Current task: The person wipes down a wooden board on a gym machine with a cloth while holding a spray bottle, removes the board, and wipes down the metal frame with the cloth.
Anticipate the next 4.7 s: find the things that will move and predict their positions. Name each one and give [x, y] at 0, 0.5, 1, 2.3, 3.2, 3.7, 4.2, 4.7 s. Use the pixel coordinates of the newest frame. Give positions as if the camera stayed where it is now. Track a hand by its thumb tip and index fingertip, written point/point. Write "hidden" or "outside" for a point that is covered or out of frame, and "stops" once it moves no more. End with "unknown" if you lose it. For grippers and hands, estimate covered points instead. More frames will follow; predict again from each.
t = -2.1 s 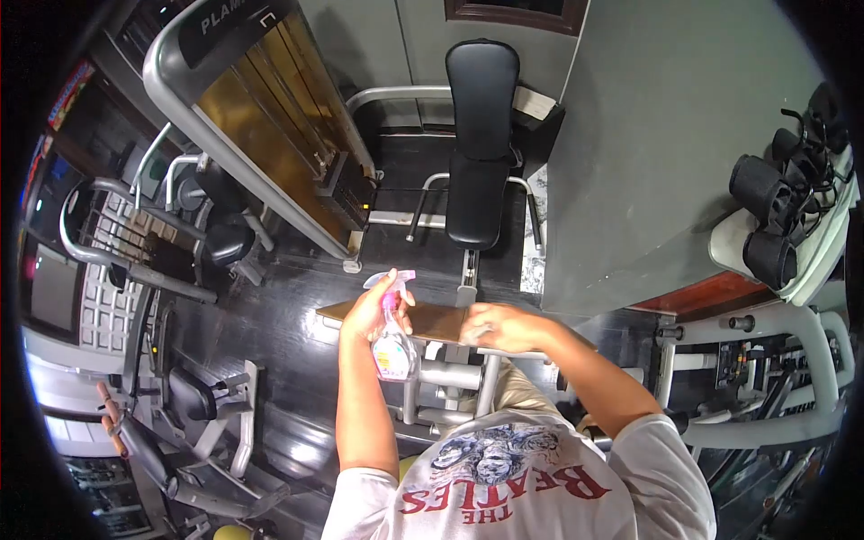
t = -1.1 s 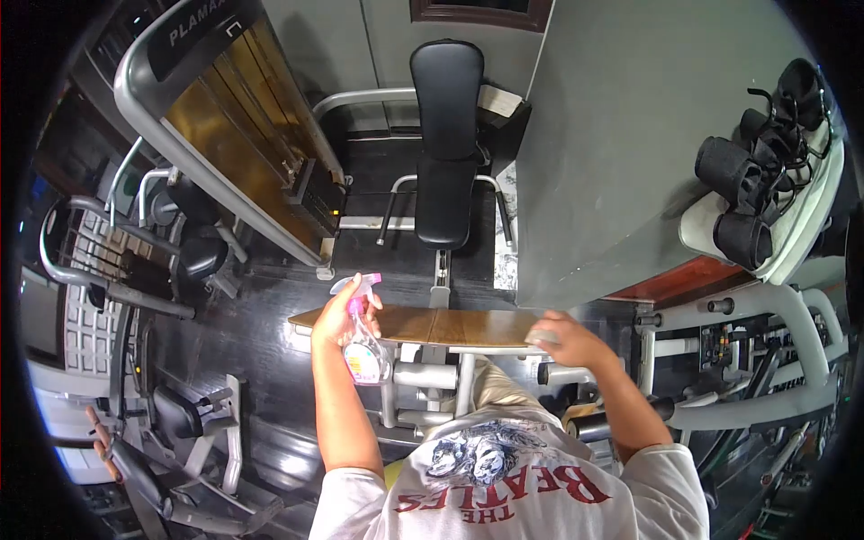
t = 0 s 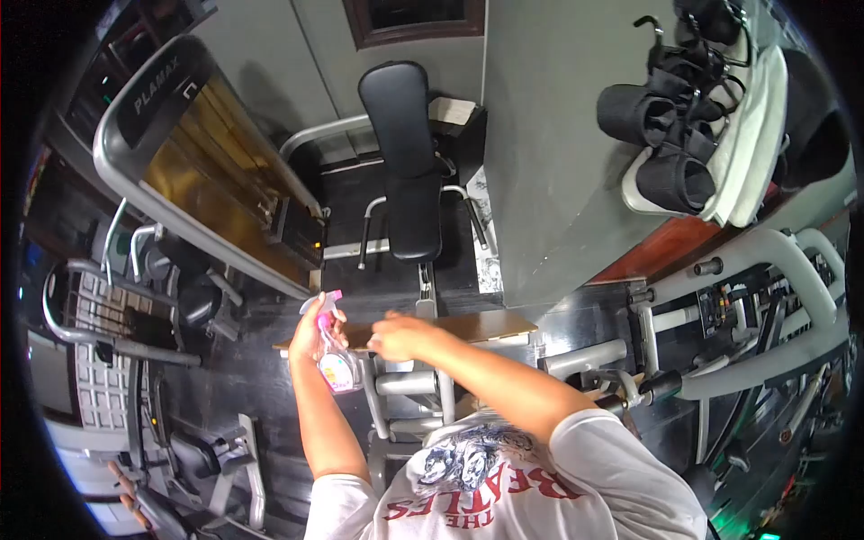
clear spray bottle with pink nozzle: [336, 358] [336, 355] [411, 361] [440, 350] [433, 340] stops
small grey cloth: [379, 342] [539, 316] [531, 299] [497, 309] [485, 312] [486, 307] [494, 308] [482, 306]
left hand: [320, 291]/[339, 318] [318, 291]/[339, 316] [452, 293]/[454, 324] [449, 281]/[460, 303] [429, 281]/[449, 307] [427, 288]/[446, 297] stops
right hand: [373, 344]/[382, 339] [529, 320]/[539, 316] [523, 290]/[527, 295] [494, 314]/[494, 311] [488, 312]/[485, 312] [493, 313]/[486, 311] [494, 312]/[493, 314] [485, 312]/[482, 311]

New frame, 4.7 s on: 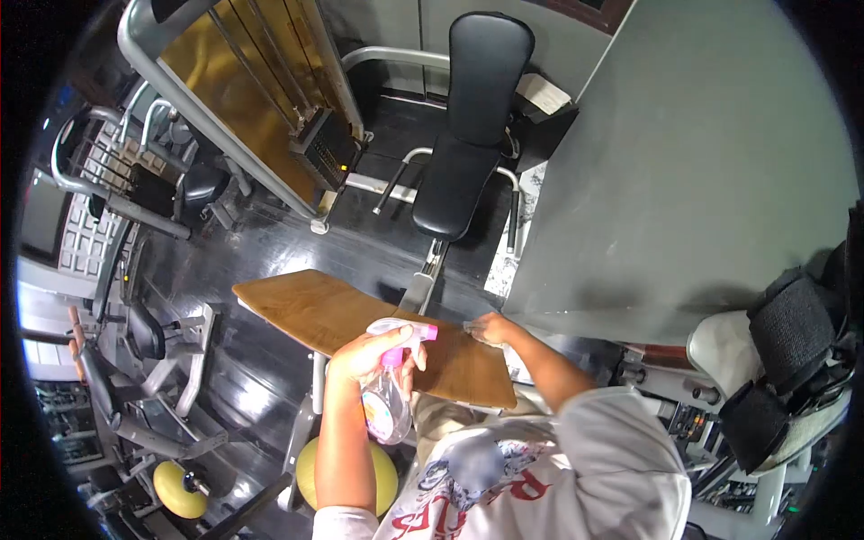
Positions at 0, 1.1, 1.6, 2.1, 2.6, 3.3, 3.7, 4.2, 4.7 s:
clear spray bottle with pink nozzle: [387, 393] [368, 386] [347, 411] [372, 404] [370, 404] [370, 406] stops
small grey cloth: [475, 327] [484, 369] [467, 324] [449, 389] [469, 324] [473, 322] [430, 332] [428, 359] [488, 343]
left hand: [405, 329]/[429, 339] [446, 342]/[429, 363] [365, 339]/[389, 352] [390, 348]/[392, 351] [389, 344]/[391, 358] [391, 345]/[392, 344] [392, 345]/[393, 351] [392, 350]/[395, 354] [391, 349]/[393, 361]
right hand: [475, 336]/[472, 331] [480, 373]/[466, 364] [461, 325]/[464, 320] [452, 398]/[438, 383] [467, 329]/[469, 322] [469, 326]/[474, 322] [424, 332]/[418, 320] [419, 357]/[413, 345] [484, 346]/[489, 341]

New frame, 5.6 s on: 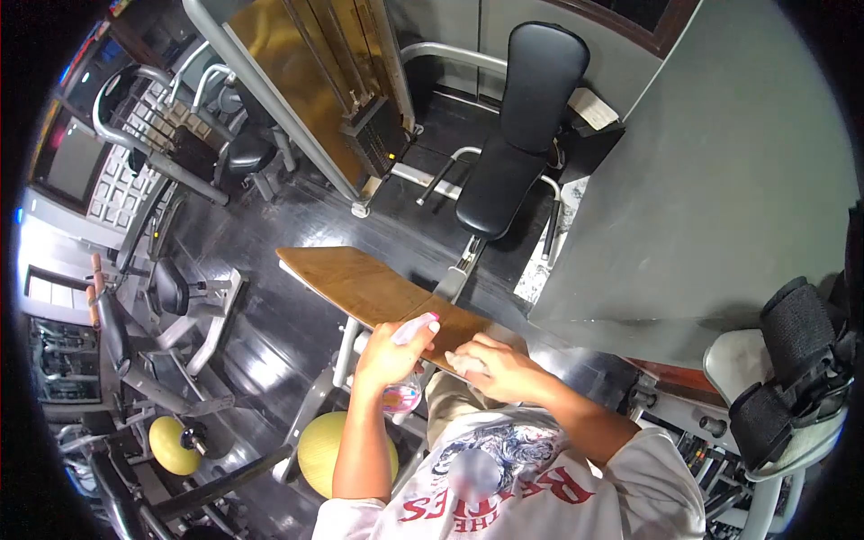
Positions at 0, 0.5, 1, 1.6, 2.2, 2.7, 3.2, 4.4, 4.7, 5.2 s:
clear spray bottle with pink nozzle: [402, 382] [400, 393] [363, 368] [345, 365] [353, 360] [354, 362] [354, 368] [312, 383] [308, 397] [309, 404]
small grey cloth: [468, 364] [506, 331] [458, 308] [500, 326] [440, 298] [455, 297] [515, 329] [471, 371] [407, 345] [444, 355]
left hand: [434, 327]/[431, 328] [445, 333]/[430, 350] [437, 324]/[410, 347] [379, 298]/[390, 322] [379, 293]/[390, 316] [376, 294]/[390, 314] [374, 297]/[389, 317] [320, 325]/[347, 317] [317, 346]/[337, 368] [317, 356]/[335, 378]
right hand: [469, 364]/[457, 357] [497, 325]/[503, 326] [453, 310]/[459, 309] [498, 330]/[499, 324] [437, 303]/[438, 296] [448, 299]/[454, 301] [509, 331]/[514, 329] [469, 379]/[463, 366] [401, 346]/[394, 333] [446, 367]/[435, 354]

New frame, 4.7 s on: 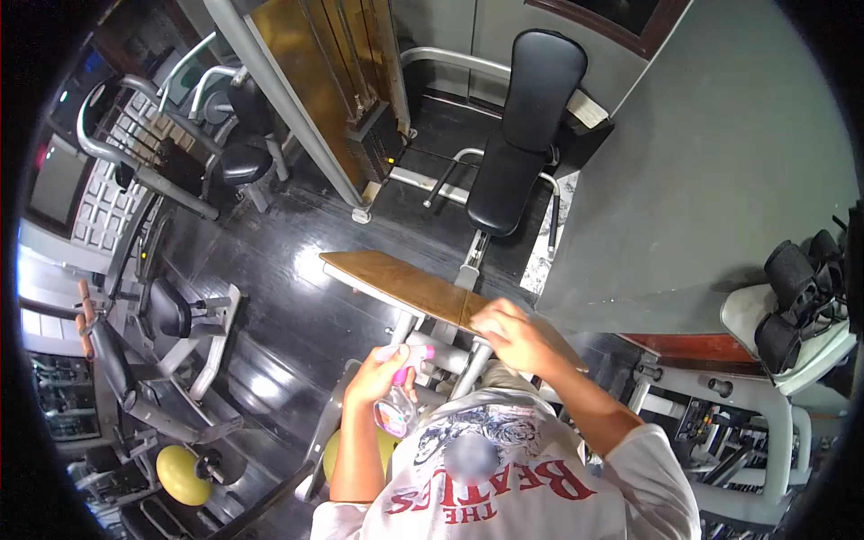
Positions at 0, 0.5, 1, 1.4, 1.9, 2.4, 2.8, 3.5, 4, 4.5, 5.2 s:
clear spray bottle with pink nozzle: [398, 400] [396, 408] [392, 434] [399, 455] [439, 492] [468, 508] [449, 512] [405, 511] [373, 503] [354, 493] [361, 491]
small grey cloth: [491, 332] [523, 337] [406, 307] [534, 361] [598, 338] [588, 400] [527, 380] [474, 364] [440, 333] [405, 299] [343, 266]
left hand: [406, 345]/[421, 366] [404, 356]/[418, 376] [403, 382]/[415, 398] [395, 409]/[414, 421] [435, 454]/[452, 460] [477, 473]/[487, 475] [436, 484]/[457, 484] [382, 480]/[408, 481] [352, 469]/[378, 470] [327, 458]/[355, 462] [328, 460]/[356, 461]
right hand: [486, 333]/[478, 323] [525, 348]/[514, 337] [409, 320]/[397, 302] [530, 371]/[519, 353] [605, 327]/[597, 321] [582, 397]/[582, 384] [538, 392]/[530, 385] [496, 381]/[495, 365] [392, 333]/[391, 316] [380, 330]/[383, 317] [331, 302]/[333, 291]

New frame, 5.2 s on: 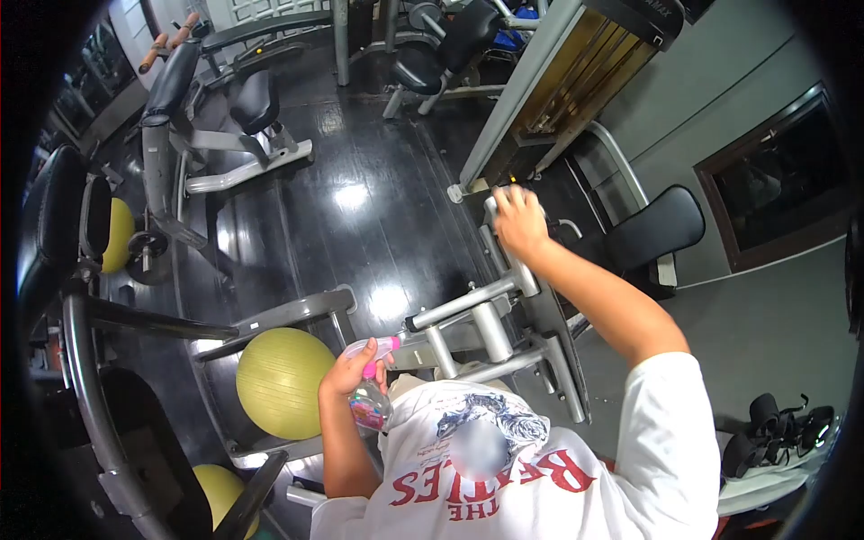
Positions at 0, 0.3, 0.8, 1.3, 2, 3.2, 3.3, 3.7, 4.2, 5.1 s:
clear spray bottle with pink nozzle: [370, 393] [377, 393] [379, 387] [360, 395] [385, 381] [453, 387] [443, 386] [463, 382] [465, 373] [484, 369]
small grey cloth: [537, 211] [543, 226] [551, 252] [559, 278] [533, 369] [552, 399] [547, 401] [554, 377] [546, 340] [555, 378]
left hand: [371, 338]/[390, 360] [376, 339]/[395, 361] [382, 332]/[399, 355] [360, 340]/[378, 363] [421, 341]/[420, 354] [491, 366]/[486, 356] [480, 361]/[474, 353] [503, 359]/[497, 351] [506, 348]/[500, 344] [519, 339]/[517, 332]
right hand: [501, 223]/[505, 218] [516, 231]/[518, 224] [491, 212]/[495, 208] [521, 299]/[524, 292] [539, 388]/[543, 375] [547, 417]/[551, 402] [541, 423]/[549, 405] [545, 402]/[561, 375] [539, 371]/[548, 344] [552, 399]/[558, 380]

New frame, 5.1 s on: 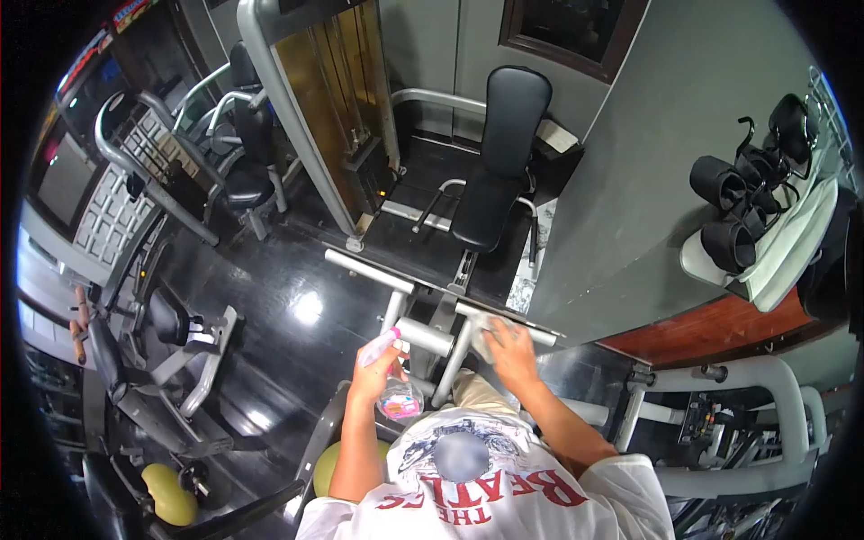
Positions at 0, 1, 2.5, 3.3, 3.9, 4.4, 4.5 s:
clear spray bottle with pink nozzle: [397, 385] [360, 401] [360, 391] [366, 403] [373, 406] [409, 403] [417, 410]
small grey cloth: [483, 335] [517, 351] [479, 340] [531, 348] [528, 348] [484, 333] [513, 343]
left hand: [399, 344]/[402, 336] [353, 362]/[355, 351] [360, 350]/[368, 347] [364, 363]/[369, 363] [371, 368]/[378, 366] [413, 363]/[413, 355] [419, 370]/[419, 363]
right hand: [498, 352]/[488, 334] [522, 379]/[525, 346] [489, 375]/[483, 338] [535, 379]/[540, 352] [539, 367]/[541, 349] [500, 345]/[496, 329] [531, 357]/[528, 341]

